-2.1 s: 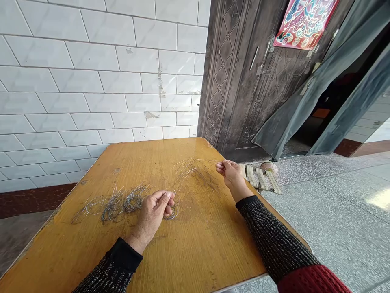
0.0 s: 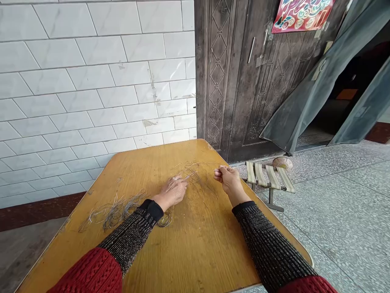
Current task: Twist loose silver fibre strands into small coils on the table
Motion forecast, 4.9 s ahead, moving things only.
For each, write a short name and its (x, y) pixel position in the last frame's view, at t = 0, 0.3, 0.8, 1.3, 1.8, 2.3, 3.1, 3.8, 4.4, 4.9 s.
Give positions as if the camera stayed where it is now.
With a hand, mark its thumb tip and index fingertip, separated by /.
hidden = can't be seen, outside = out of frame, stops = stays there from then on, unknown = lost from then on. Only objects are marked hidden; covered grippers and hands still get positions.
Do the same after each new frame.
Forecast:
thin silver fibre strand: (200, 171) (199, 172) (198, 173) (152, 170) (160, 175) (162, 195) (167, 196) (170, 198) (176, 198) (175, 203)
left hand: (188, 188)/(191, 190) (183, 184)/(193, 182) (187, 196)/(195, 187) (153, 192)/(155, 189) (160, 198)/(163, 197) (161, 201)/(161, 197) (166, 203)/(169, 200) (167, 206)/(172, 197) (170, 209)/(173, 201) (167, 213)/(168, 208)
right hand: (217, 163)/(220, 169) (212, 167)/(214, 171) (216, 158)/(217, 162) (189, 206)/(185, 205) (202, 193)/(200, 191) (171, 192)/(171, 194) (174, 195)/(176, 199) (178, 205)/(171, 203) (180, 208)/(173, 207) (178, 208)/(177, 213)

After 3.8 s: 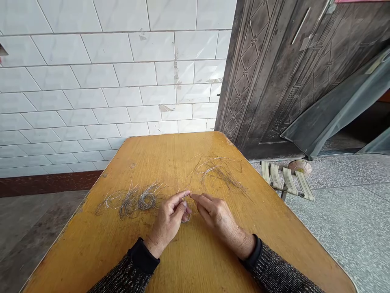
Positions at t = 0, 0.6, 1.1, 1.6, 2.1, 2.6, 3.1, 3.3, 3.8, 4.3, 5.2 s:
thin silver fibre strand: (190, 194) (196, 194) (195, 199) (193, 202) (194, 206) (198, 222) (195, 204) (193, 202) (191, 203) stops
left hand: (188, 202)/(192, 192) (190, 206)/(194, 197) (186, 209)/(188, 204) (185, 209)/(192, 216) (193, 207)/(196, 216) (194, 221)/(193, 220) (190, 210)/(189, 209) (191, 210)/(189, 209) (189, 207)/(187, 207) (188, 205)/(187, 203) (188, 203)/(187, 203)
right hand: (198, 202)/(189, 198) (199, 205)/(191, 202) (197, 205)/(195, 209) (196, 201)/(193, 198) (196, 207)/(195, 211) (195, 210)/(194, 210) (201, 202)/(192, 192) (201, 200)/(198, 194) (198, 216)/(195, 184) (198, 215)/(195, 190) (193, 211)/(197, 208)

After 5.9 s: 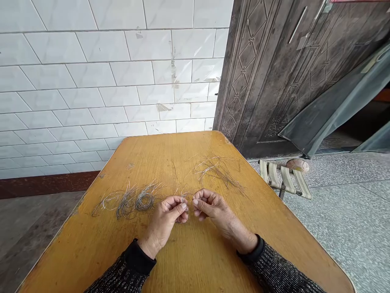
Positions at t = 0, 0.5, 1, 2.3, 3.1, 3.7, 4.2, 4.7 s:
thin silver fibre strand: (189, 199) (194, 209) (194, 206) (192, 208) (189, 211) (190, 209) (191, 205) (191, 204)
left hand: (188, 204)/(187, 206) (195, 215)/(195, 217) (194, 211)/(193, 210) (193, 210)/(191, 212) (189, 205)/(190, 212) (191, 209)/(190, 215) (190, 208)/(189, 211) (188, 207)/(188, 206)
right hand: (193, 200)/(195, 201) (196, 208)/(195, 203) (198, 204)/(196, 196) (196, 213)/(193, 203) (195, 211)/(192, 207) (190, 213)/(189, 206) (192, 211)/(192, 206) (193, 206)/(190, 198)

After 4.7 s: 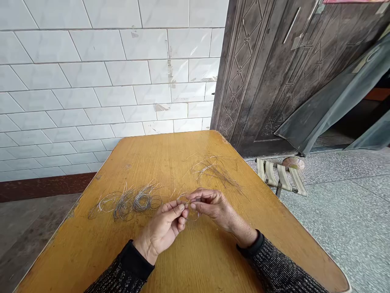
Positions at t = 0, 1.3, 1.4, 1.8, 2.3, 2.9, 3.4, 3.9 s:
thin silver fibre strand: (188, 204) (187, 201) (188, 201) (190, 201) (191, 191) (187, 202) (187, 199) (188, 185)
left hand: (186, 207)/(185, 206) (187, 206)/(183, 212) (187, 206)/(184, 213) (185, 205)/(182, 211) (184, 202)/(179, 209) (188, 205)/(185, 213) (183, 202)/(180, 208) (173, 197)/(170, 199)
right hand: (191, 206)/(188, 198) (192, 196)/(195, 206) (194, 194)/(199, 206) (199, 189)/(196, 200) (212, 178)/(210, 187) (193, 200)/(189, 203) (197, 195)/(196, 199) (210, 183)/(208, 187)

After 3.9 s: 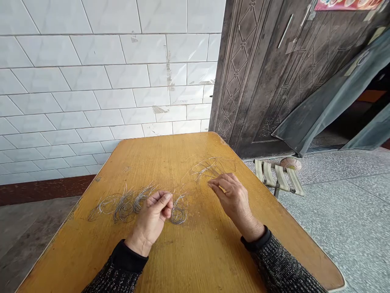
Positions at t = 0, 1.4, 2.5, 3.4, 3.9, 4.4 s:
thin silver fibre strand: (188, 186) (183, 205) (184, 208) (181, 207) (182, 207) (183, 201)
left hand: (173, 198)/(170, 200) (182, 202)/(181, 203) (180, 204)/(181, 204) (177, 205)/(176, 195) (178, 203)/(176, 201) (181, 203)/(181, 199)
right hand: (209, 184)/(208, 188) (189, 215)/(187, 210) (191, 212)/(190, 214) (192, 213)/(191, 218) (190, 213)/(189, 217) (192, 204)/(190, 204)

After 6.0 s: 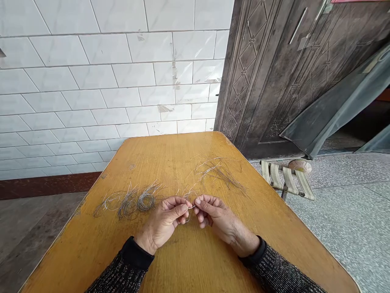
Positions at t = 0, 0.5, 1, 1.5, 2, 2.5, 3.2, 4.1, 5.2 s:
left hand: (189, 207)/(188, 207) (193, 208)/(194, 214) (197, 215)/(197, 220) (194, 210)/(194, 213) (186, 202)/(190, 201) (188, 205)/(189, 202) (186, 203)/(187, 203) (187, 204)/(186, 209) (183, 202)/(184, 209)
right hand: (197, 201)/(196, 209) (198, 197)/(194, 197) (202, 197)/(203, 203) (202, 193)/(201, 200) (198, 196)/(196, 199) (199, 197)/(199, 203) (195, 209)/(191, 208) (197, 204)/(195, 212) (192, 210)/(193, 219)

